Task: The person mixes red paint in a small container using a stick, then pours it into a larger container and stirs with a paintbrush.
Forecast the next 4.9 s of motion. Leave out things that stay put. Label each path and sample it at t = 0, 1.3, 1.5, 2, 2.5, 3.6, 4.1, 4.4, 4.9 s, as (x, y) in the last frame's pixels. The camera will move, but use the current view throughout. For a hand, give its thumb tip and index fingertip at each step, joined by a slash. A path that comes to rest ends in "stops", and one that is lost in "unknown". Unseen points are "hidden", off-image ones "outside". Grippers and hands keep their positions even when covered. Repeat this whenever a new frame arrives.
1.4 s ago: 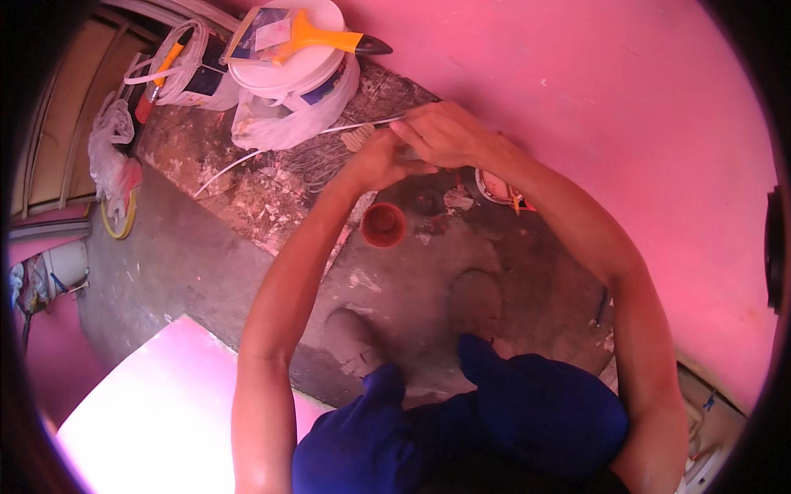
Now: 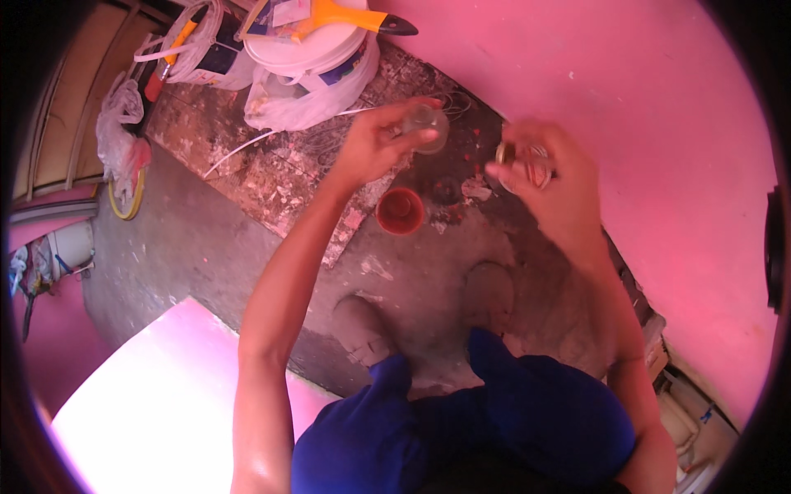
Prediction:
clear glass bottle: (425, 128) (363, 227) (367, 226) (363, 226) (370, 225) (451, 129) (459, 130) stops
gold bottle cap: (504, 153) (466, 236) (466, 235) (467, 234) (468, 234) (485, 113) (473, 116) (474, 114) (481, 114)
left hand: (434, 135)/(435, 112) (373, 233)/(362, 212) (376, 231)/(364, 210) (376, 229)/(363, 206) (376, 231)/(365, 208) (464, 131)/(463, 107) (474, 131)/(476, 110) (474, 134)/(474, 114) (472, 179)/(450, 147)
right hand: (491, 166)/(507, 134) (459, 247)/(472, 239) (458, 247)/(471, 238) (458, 245)/(471, 235) (459, 245)/(472, 236) (474, 129)/(475, 106) (471, 130)/(475, 111) (476, 129)/(480, 110) (550, 123)/(563, 117)

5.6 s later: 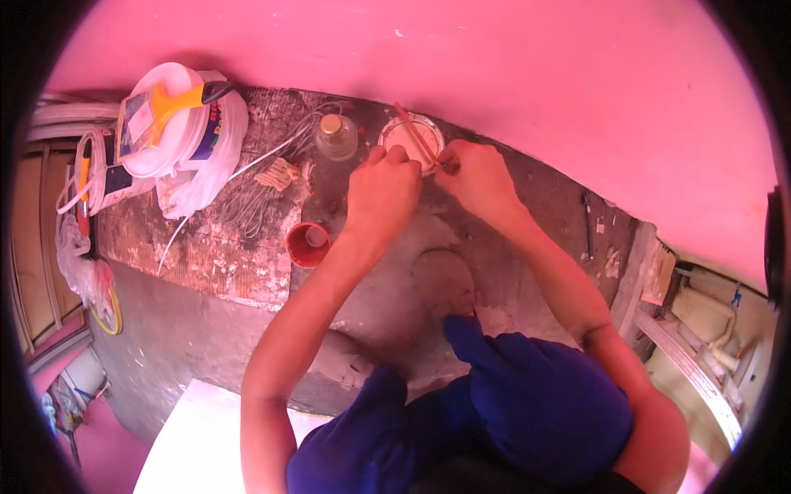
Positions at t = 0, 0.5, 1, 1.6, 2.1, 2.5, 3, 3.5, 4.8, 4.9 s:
can of red paint: (412, 147) (412, 147) (412, 147) (412, 147) (412, 147) (412, 147) (412, 147) (411, 150) (349, 306) (343, 311)
round paint can lid: (412, 141) (410, 137) (424, 147) (255, 236) (227, 240) stops
thin orange stirring stick: (418, 137) (447, 139) (475, 152) (456, 165) (436, 178) (416, 179) (447, 171) (488, 164) (370, 258) (368, 263)
left hand: (412, 178)/(410, 172) (430, 171)/(420, 168) (428, 174)/(424, 167) (224, 263)/(235, 254) (215, 263)/(218, 256) (220, 267)/(227, 262) (366, 270)/(335, 240) (435, 177)/(372, 136) (384, 304)/(324, 291) (380, 307)/(320, 296)
right hand: (438, 171)/(448, 160) (468, 173)/(469, 164) (491, 193)/(486, 185) (481, 196)/(474, 188) (463, 204)/(457, 196) (448, 206)/(442, 199) (473, 197)/(463, 192) (515, 195)/(500, 194) (430, 218)/(422, 215) (427, 222)/(418, 218)

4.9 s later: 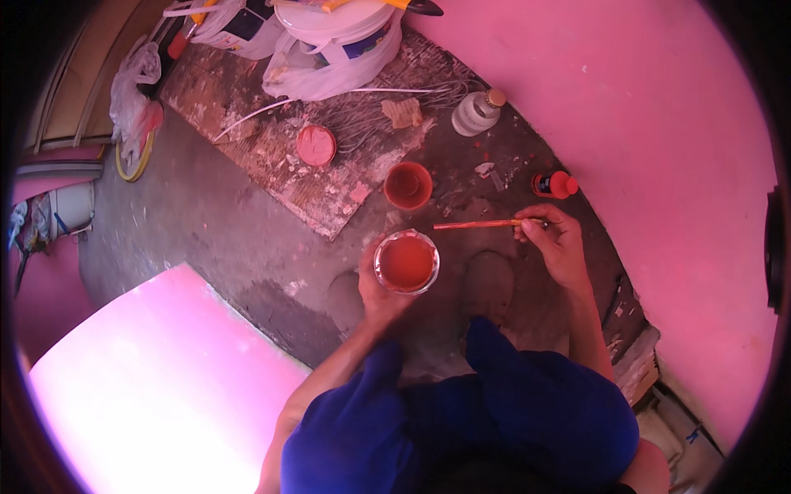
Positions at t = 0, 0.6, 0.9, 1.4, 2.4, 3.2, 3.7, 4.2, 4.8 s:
can of red paint: (407, 262) (375, 257) (380, 256) (379, 254) (422, 258) stops
thin orange stirring stick: (481, 224) (438, 247) (403, 240) (406, 249) (425, 185) (410, 191) (433, 184) (433, 250) (449, 239)
red plastic cup: (408, 185) (408, 185) (408, 185) (408, 185) (408, 185) (408, 186) (399, 184) (353, 230) (375, 236)
left hand: (426, 280)/(379, 241) (403, 282)/(340, 239) (407, 274)/(348, 237) (408, 273)/(346, 235) (441, 284)/(407, 234) (396, 217)/(388, 172) (409, 211)/(400, 166) (360, 253)/(346, 208) (368, 260)/(366, 208)
right hand: (526, 220)/(516, 215) (472, 251)/(468, 233) (420, 261)/(407, 249) (454, 222)/(439, 228) (453, 195)/(447, 185) (429, 195)/(427, 185) (470, 178)/(465, 173) (449, 262)/(444, 253) (500, 209)/(482, 215)

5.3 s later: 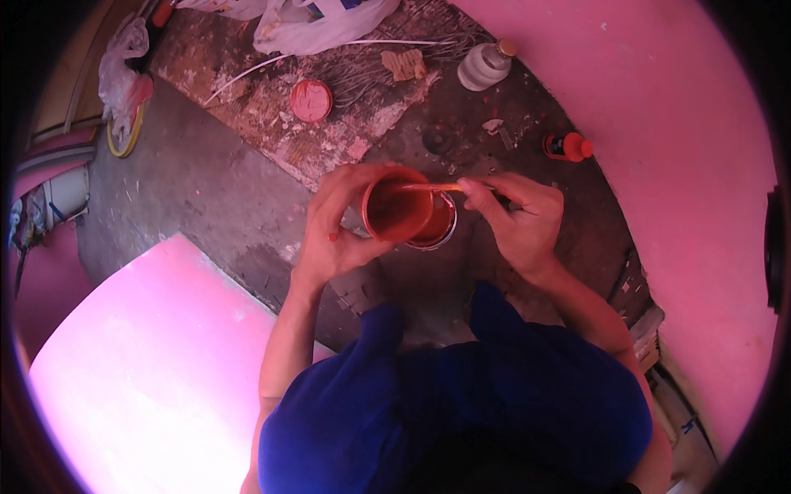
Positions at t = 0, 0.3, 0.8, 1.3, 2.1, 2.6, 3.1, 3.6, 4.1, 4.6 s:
thin orange stirring stick: (430, 188) (443, 184) (463, 193) (444, 200) (445, 227) (445, 210) (444, 192) (436, 195) (425, 192) (445, 193)
red plastic cup: (397, 205) (389, 201) (341, 187) (343, 174) (304, 175) (261, 242) (278, 252) (293, 264) (302, 262) (306, 257)
left hand: (397, 230)/(389, 172) (394, 227)/(375, 169) (361, 214)/(330, 164) (373, 195)/(337, 150) (350, 182)/(313, 142) (319, 226)/(268, 198) (326, 233)/(277, 210) (337, 238)/(286, 218) (345, 239)/(295, 217) (350, 238)/(301, 214)
right hand: (465, 183)/(467, 181) (481, 175)/(489, 187) (518, 189)/(517, 180) (471, 231)/(461, 208) (475, 237)/(472, 227) (473, 219)/(478, 212) (467, 201)/(475, 198) (462, 203)/(455, 191) (447, 197)/(447, 190) (467, 213)/(466, 202)

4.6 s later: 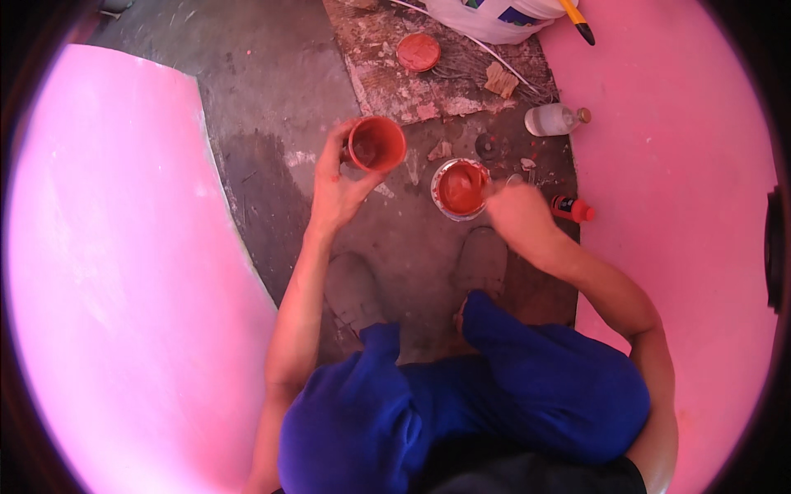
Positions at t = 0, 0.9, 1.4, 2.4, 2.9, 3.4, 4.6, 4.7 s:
thin orange stirring stick: (480, 185) (475, 187) (499, 182) (504, 153) (498, 156) (506, 161) (480, 198) (479, 197)
red plastic cup: (376, 144) (405, 129) (430, 145) (478, 156) (476, 157) (469, 163) (423, 156) (426, 159)
left hand: (388, 170)/(361, 122) (403, 158)/(393, 102) (424, 173)/(423, 117) (468, 187)/(467, 130) (483, 177)/(471, 127) (466, 175)/(464, 137) (444, 181)/(422, 130) (444, 182)/(424, 132)
right hand: (489, 210)/(490, 202) (483, 198)/(480, 187) (540, 180)/(529, 178) (532, 144)/(529, 155) (526, 156)/(524, 149) (534, 161)/(532, 154) (500, 196)/(497, 194) (506, 193)/(501, 194)

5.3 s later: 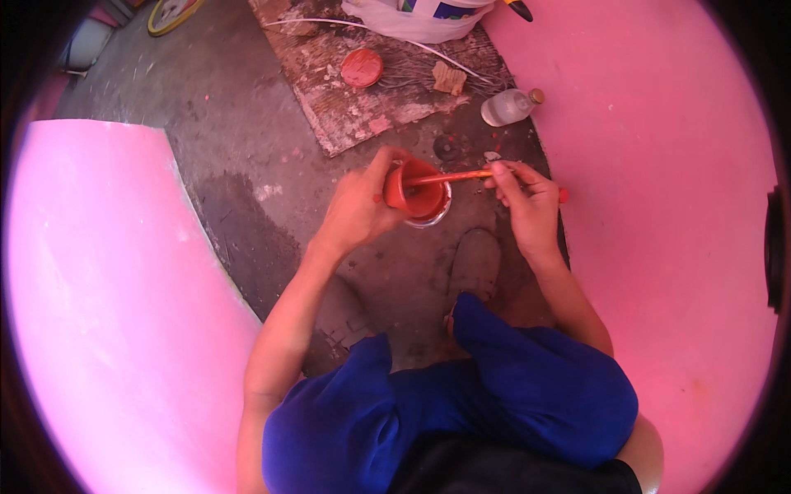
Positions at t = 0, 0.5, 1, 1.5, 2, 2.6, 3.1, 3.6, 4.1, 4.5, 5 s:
thin orange stirring stick: (452, 177) (451, 183) (463, 186) (488, 178) (449, 188) (479, 188) (447, 190) (455, 191) (471, 190) (480, 192) (471, 191)
red plastic cup: (414, 188) (420, 192) (419, 195) (387, 186) (365, 171) (393, 190) (422, 196) (419, 201) (410, 203) (410, 199) (367, 189)
left hand: (415, 204)/(404, 160) (407, 202)/(407, 163) (404, 205)/(407, 167) (400, 197)/(375, 162) (379, 189)/(365, 144) (404, 208)/(396, 164) (423, 212)/(426, 175) (427, 210)/(430, 184) (419, 208)/(420, 185) (413, 203)/(412, 184) (389, 204)/(373, 167)
right hand: (495, 167)/(486, 166) (473, 183)/(473, 175) (495, 184)/(495, 178) (543, 169)/(539, 170) (461, 198)/(460, 187) (521, 173)/(510, 178) (473, 182)/(470, 179) (474, 185)/(473, 181) (510, 185)/(509, 181) (531, 192)/(530, 186) (503, 184)/(501, 179)

